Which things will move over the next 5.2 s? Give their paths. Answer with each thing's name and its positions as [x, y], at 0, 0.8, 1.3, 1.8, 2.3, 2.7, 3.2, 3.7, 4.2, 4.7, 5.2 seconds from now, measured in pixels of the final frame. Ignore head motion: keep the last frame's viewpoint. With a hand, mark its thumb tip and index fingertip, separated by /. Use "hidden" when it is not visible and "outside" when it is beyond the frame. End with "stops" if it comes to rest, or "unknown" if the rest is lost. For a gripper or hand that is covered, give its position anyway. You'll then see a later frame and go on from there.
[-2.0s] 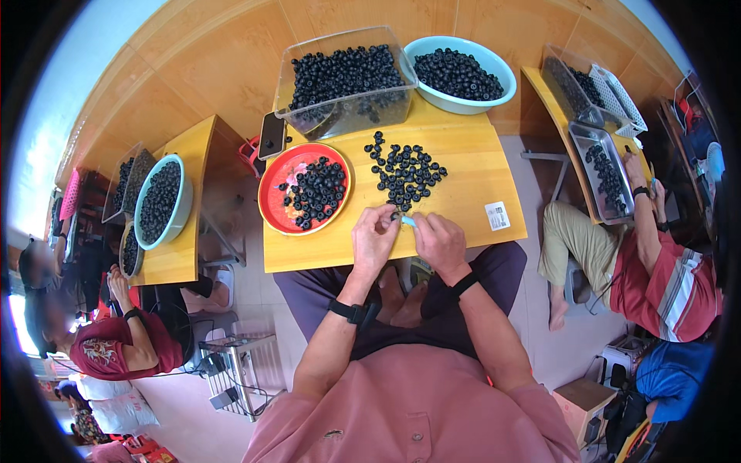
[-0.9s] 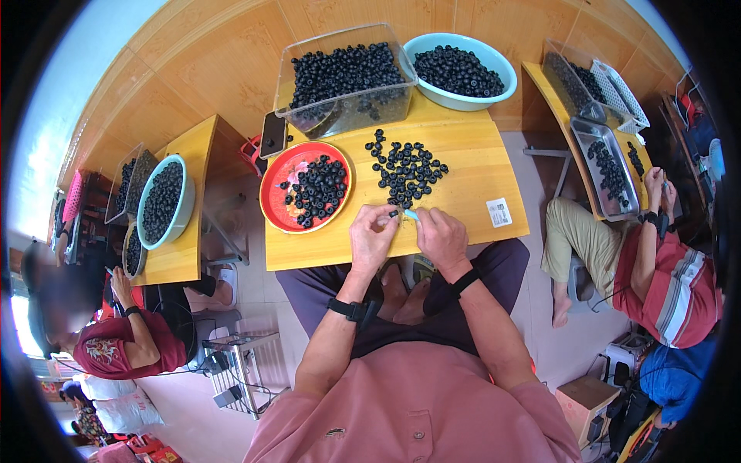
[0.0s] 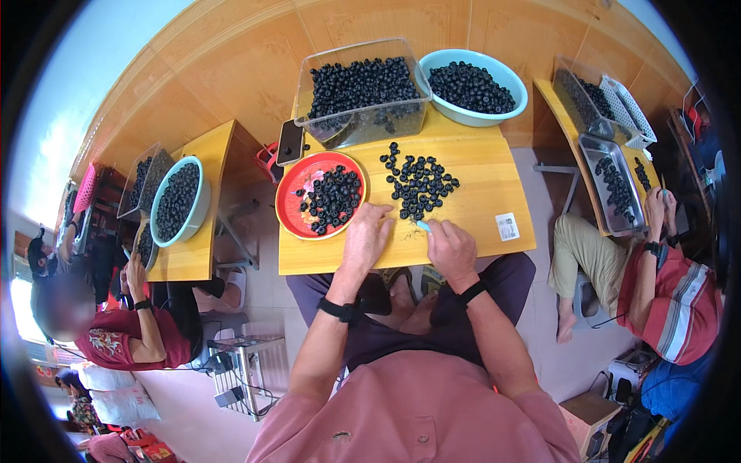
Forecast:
left hand: [388, 219]/[387, 209] [394, 231]/[396, 218] [398, 226]/[397, 216] [403, 230]/[398, 218] [407, 233]/[403, 218] [406, 231]/[398, 215] [406, 232]/[403, 225] [348, 193]/[347, 180] [379, 175]/[394, 148] [381, 184]/[397, 167] [382, 200]/[388, 189]

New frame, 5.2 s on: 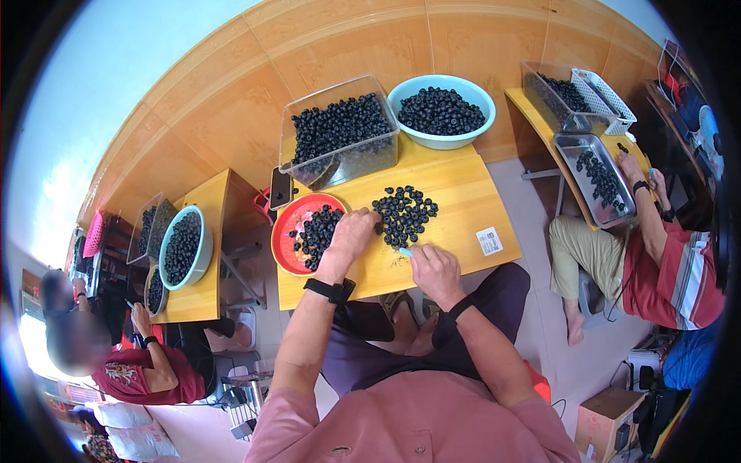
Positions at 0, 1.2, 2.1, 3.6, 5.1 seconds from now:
left hand: [370, 232]/[375, 221] [386, 254]/[388, 242] [397, 262]/[394, 247] [391, 257]/[387, 247] [379, 255]/[375, 248]

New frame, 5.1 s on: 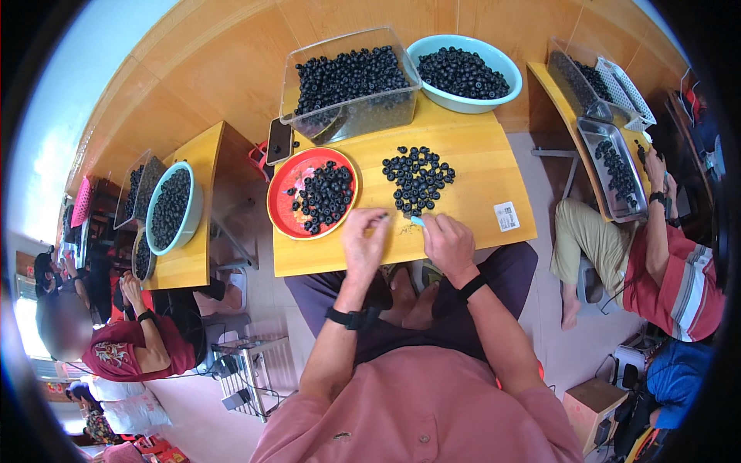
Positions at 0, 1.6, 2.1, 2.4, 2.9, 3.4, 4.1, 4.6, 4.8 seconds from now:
small knife with light blue handle: [417, 221] [434, 212] [444, 207] [451, 207] [448, 206] [442, 208] [440, 205] [439, 208] [436, 212]
left hand: [386, 220]/[383, 212] [411, 220]/[404, 217] [403, 206]/[397, 195] [408, 206]/[401, 195] [404, 203]/[396, 194] [390, 202]/[391, 192] [393, 204]/[392, 197] [398, 210]/[398, 203] [405, 216]/[401, 203]
right hand: [427, 227]/[427, 219] [442, 220]/[444, 217] [449, 214]/[452, 207] [455, 213]/[456, 207] [451, 213]/[453, 206] [448, 215]/[450, 208] [444, 209]/[446, 206] [441, 213]/[445, 207] [438, 217]/[441, 209]

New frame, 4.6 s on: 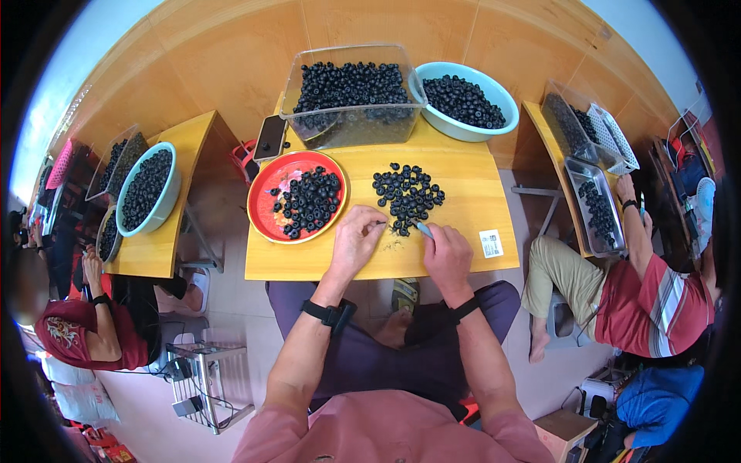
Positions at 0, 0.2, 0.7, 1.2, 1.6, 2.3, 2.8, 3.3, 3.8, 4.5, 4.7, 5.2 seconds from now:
small knife with light blue handle: [424, 229] [420, 233] [408, 242] [406, 243] [411, 235] [413, 235] [412, 236] [412, 237] [407, 245] [408, 235] [415, 236] [414, 233]
small black plastic ring: [381, 223] [388, 227] [394, 235] [395, 239] [391, 235] hidden hidden hidden hidden hidden hidden hidden
small black plastic ring: hidden hidden hidden hidden hidden hidden [379, 205] [389, 232] [393, 239] [387, 232] [386, 233] hidden
left hand: [383, 227]/[383, 219] [389, 234]/[386, 220] [395, 241]/[392, 223] [395, 244]/[390, 230] [391, 241]/[390, 227] [343, 193]/[340, 179] [383, 211]/[377, 201] [390, 237]/[389, 220] [393, 245]/[391, 228] [391, 240]/[385, 221] [388, 238]/[387, 228] [376, 230]/[374, 216]
right hand: [426, 235]/[429, 230] [422, 238]/[425, 231] [415, 244]/[418, 241] [416, 245]/[418, 241] [420, 240]/[421, 236] [421, 239]/[423, 235] [420, 240]/[422, 235] [420, 241]/[422, 236] [415, 247]/[416, 243] [417, 241]/[419, 237] [420, 242]/[422, 236] [422, 238]/[425, 233]

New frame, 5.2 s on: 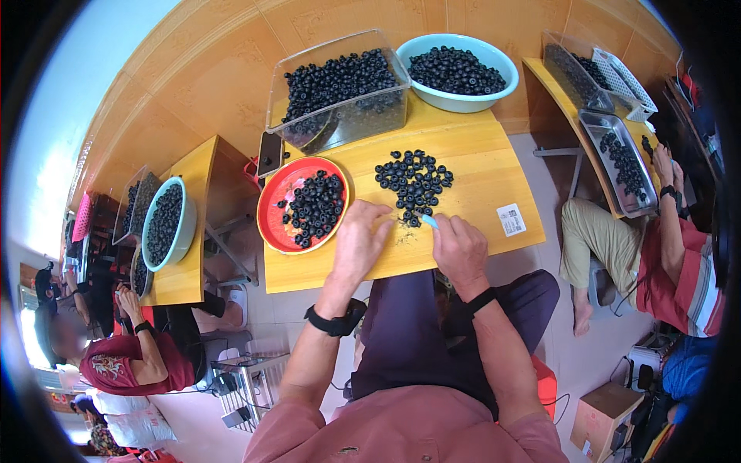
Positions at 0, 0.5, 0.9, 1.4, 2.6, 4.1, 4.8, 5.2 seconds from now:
small knife with light blue handle: [428, 221] [429, 222] [424, 238] [422, 231] [419, 231] [415, 225] [422, 222] [429, 215]
small black plastic ring: hidden [404, 215] [379, 216] [381, 214] [406, 227] [389, 215] [397, 215] [401, 209]
left hand: [388, 225]/[384, 211] [407, 221]/[401, 208] [386, 219]/[379, 211] [386, 218]/[380, 208] [408, 234]/[398, 224] [392, 220]/[387, 213] [400, 221]/[394, 213] [406, 215]/[401, 205]
right hand: [437, 225]/[440, 220] [437, 227]/[440, 221] [428, 241]/[429, 233] [429, 235]/[430, 229] [428, 234]/[431, 232] [427, 229]/[431, 232] [431, 230]/[433, 228] [436, 222]/[440, 219]

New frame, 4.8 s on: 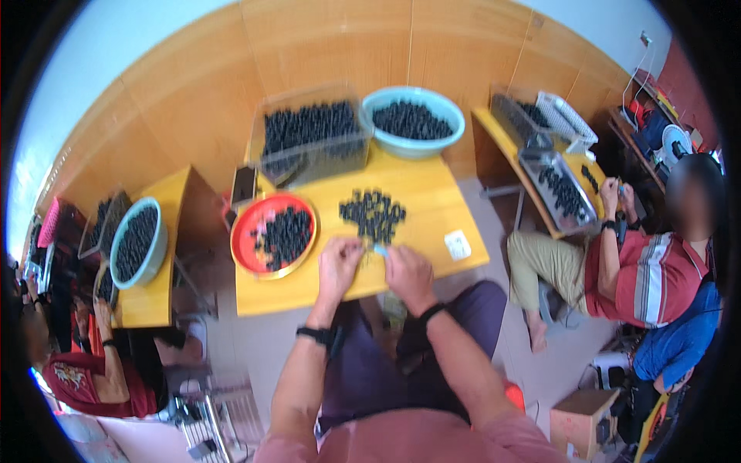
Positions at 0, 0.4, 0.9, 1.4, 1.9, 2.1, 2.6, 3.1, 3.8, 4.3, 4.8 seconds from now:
small knife with light blue handle: [381, 250] [388, 244] [386, 244] [376, 244] [375, 246] [374, 247] [374, 242] [377, 247] [396, 240] stops
small black plastic ring: [359, 244] [363, 239] [360, 238] [350, 239] [349, 259] [347, 260] [345, 252] [341, 254] [375, 241] [356, 240] [354, 245]
left hand: [362, 250]/[356, 243] [367, 244]/[363, 236] [365, 242]/[361, 234] [354, 242]/[349, 235] [353, 263]/[349, 257] [352, 265]/[349, 257] [349, 254]/[345, 247] [342, 256]/[337, 250] [378, 247]/[367, 238] [360, 248]/[353, 241] [359, 249]/[358, 239]
right hand: [389, 256]/[391, 255] [393, 249]/[397, 247] [391, 248]/[395, 247] [386, 252]/[388, 249] [387, 253]/[387, 249] [387, 253]/[386, 249] [387, 250]/[388, 249] [385, 252]/[387, 251] [397, 248]/[401, 242] stops

